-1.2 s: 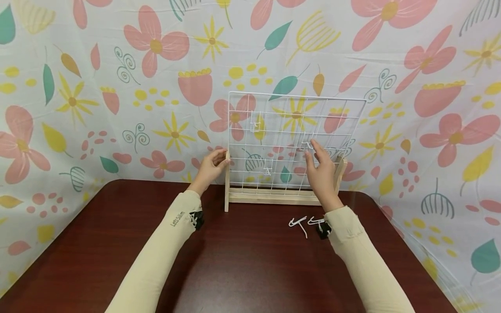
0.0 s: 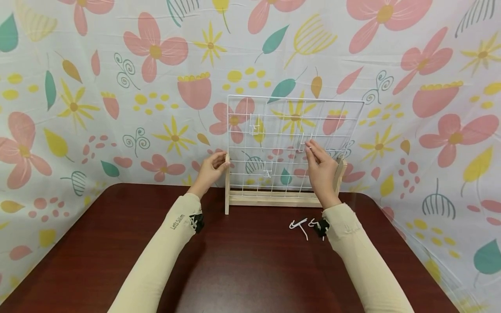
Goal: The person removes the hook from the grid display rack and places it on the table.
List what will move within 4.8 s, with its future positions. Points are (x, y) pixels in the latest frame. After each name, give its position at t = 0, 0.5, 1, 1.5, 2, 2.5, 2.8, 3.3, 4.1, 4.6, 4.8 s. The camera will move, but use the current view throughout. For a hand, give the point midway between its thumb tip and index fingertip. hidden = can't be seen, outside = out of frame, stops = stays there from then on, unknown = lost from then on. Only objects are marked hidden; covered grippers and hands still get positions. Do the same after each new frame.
white wire display hook: (306, 143) (310, 140) (314, 146) (317, 156) (312, 165) (303, 177) (299, 181) (292, 190) (283, 202) (277, 207) (277, 208)
right hand: (315, 144) (319, 142) (323, 151) (325, 161) (321, 171) (312, 184) (308, 190) (303, 199) (293, 209) (290, 215) (288, 217)

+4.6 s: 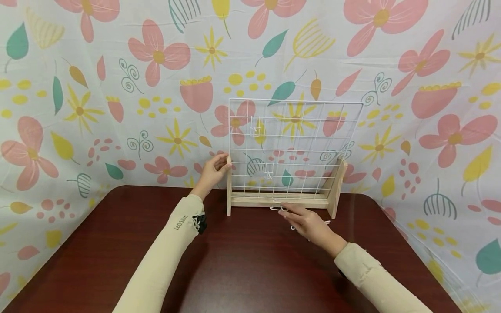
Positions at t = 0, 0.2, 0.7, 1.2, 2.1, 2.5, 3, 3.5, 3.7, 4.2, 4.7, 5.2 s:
white wire display hook: (279, 208) (278, 209) (277, 214) (277, 220) (276, 222) stops
right hand: (291, 216) (289, 217) (289, 224) (287, 229) (286, 234) (286, 238) (287, 239) (286, 231) (286, 227) (288, 214) (290, 199) (287, 186)

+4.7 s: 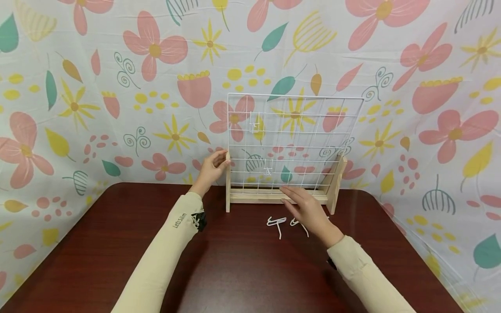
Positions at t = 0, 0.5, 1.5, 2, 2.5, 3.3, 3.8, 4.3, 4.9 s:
white wire display hook: (267, 169) (267, 169) (267, 169) (268, 168) (268, 167) (269, 164) (272, 163) (278, 166) (285, 169)
right hand: (289, 195) (287, 183) (277, 174) (276, 173) (275, 171) (277, 167) (279, 167) (288, 170) (295, 175)

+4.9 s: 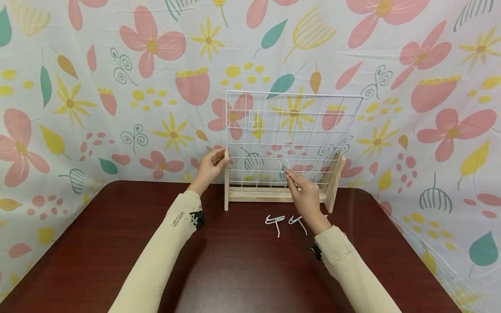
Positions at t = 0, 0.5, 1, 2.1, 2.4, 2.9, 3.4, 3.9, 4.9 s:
white wire display hook: (284, 168) (289, 172) (299, 178) (308, 191) (313, 196) (317, 206) (318, 213) (318, 218) (314, 232)
right hand: (294, 173) (300, 177) (309, 183) (322, 198) (325, 203) (329, 213) (330, 221) (331, 228) (327, 241)

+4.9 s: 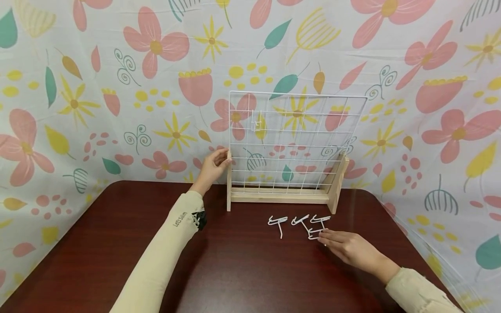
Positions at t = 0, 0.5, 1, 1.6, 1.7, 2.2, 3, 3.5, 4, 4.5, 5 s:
right hand: (331, 243) (330, 247) (333, 250) (333, 253) (332, 253) (323, 243) (307, 221) (298, 210) (291, 196) (286, 184) (284, 174)

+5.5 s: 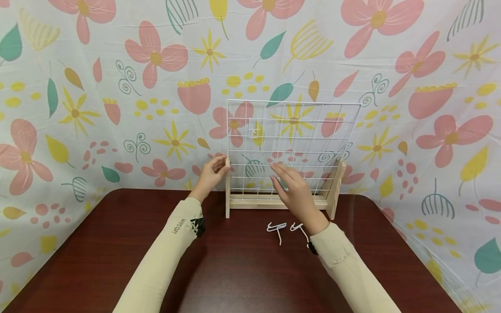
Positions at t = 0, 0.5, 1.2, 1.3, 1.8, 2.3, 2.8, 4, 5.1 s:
white wire display hook: (254, 130) (254, 130) (254, 130) (254, 130) (254, 130) (254, 130) (254, 130) (254, 125) (264, 131)
right hand: (279, 172) (276, 160) (271, 147) (271, 145) (267, 138) (264, 133) (261, 130) (261, 128) (273, 136)

